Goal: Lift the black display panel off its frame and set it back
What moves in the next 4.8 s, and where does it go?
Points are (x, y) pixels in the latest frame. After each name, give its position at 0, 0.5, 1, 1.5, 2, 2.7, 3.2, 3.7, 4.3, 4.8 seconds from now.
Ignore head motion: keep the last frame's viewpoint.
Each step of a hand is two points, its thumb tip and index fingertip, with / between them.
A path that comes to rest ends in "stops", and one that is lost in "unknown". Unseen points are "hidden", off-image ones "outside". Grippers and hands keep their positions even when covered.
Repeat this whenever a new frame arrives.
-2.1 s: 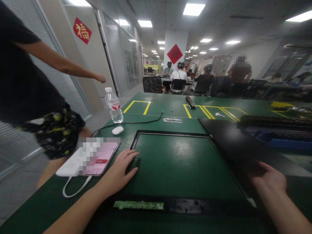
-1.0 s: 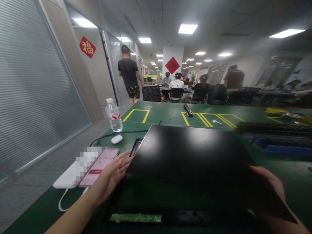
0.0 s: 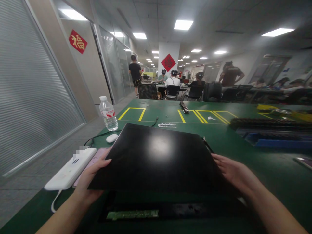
black display panel: (162, 157) (161, 157) (159, 158) (158, 160) (158, 160) (160, 161) (160, 161) (162, 165) stops
left hand: (117, 158)/(119, 145) (120, 158)/(120, 145) (118, 159)/(118, 145) (117, 159)/(114, 146) (117, 161)/(115, 146) (118, 161)/(116, 147) (121, 162)/(115, 149) (122, 163)/(119, 148) (125, 164)/(122, 150) unknown
right hand: (219, 162)/(212, 154) (219, 160)/(217, 153) (219, 159)/(221, 154) (219, 161)/(221, 156) (219, 162)/(220, 157) (220, 163)/(220, 157) (220, 164)/(219, 158) (221, 163)/(219, 158) stops

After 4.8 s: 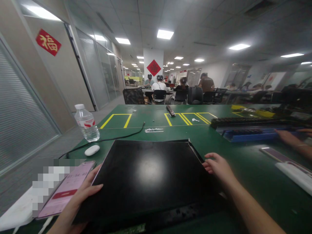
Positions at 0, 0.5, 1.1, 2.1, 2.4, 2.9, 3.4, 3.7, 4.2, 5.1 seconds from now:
right hand: (205, 161)/(205, 157) (206, 161)/(205, 158) (205, 161)/(203, 159) (205, 162)/(202, 161) stops

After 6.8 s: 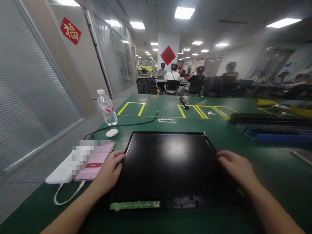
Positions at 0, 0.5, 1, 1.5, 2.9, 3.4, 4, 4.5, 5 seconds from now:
left hand: (121, 161)/(128, 158) (120, 161)/(128, 156) (121, 162)/(128, 158) (121, 161)/(129, 156) (124, 195)/(141, 170) (122, 194)/(140, 174) (123, 165)/(127, 158) (119, 167)/(127, 159) (122, 165)/(128, 153)

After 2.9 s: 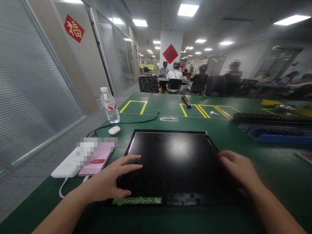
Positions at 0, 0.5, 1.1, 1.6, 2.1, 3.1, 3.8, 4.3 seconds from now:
left hand: (126, 190)/(143, 167) (124, 190)/(142, 171) (125, 162)/(129, 156) (122, 164)/(129, 156) (124, 162)/(130, 150) (127, 155)/(128, 148) (133, 157)/(131, 147) (135, 158)/(134, 147)

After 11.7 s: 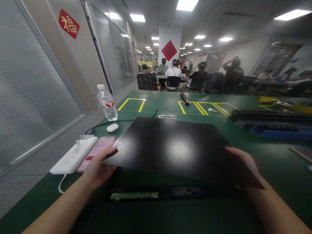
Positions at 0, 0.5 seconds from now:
black display panel: (175, 145) (162, 141)
left hand: (119, 148)/(123, 139) (112, 143)/(116, 134)
right hand: (223, 151)/(220, 147) (220, 146)/(212, 144)

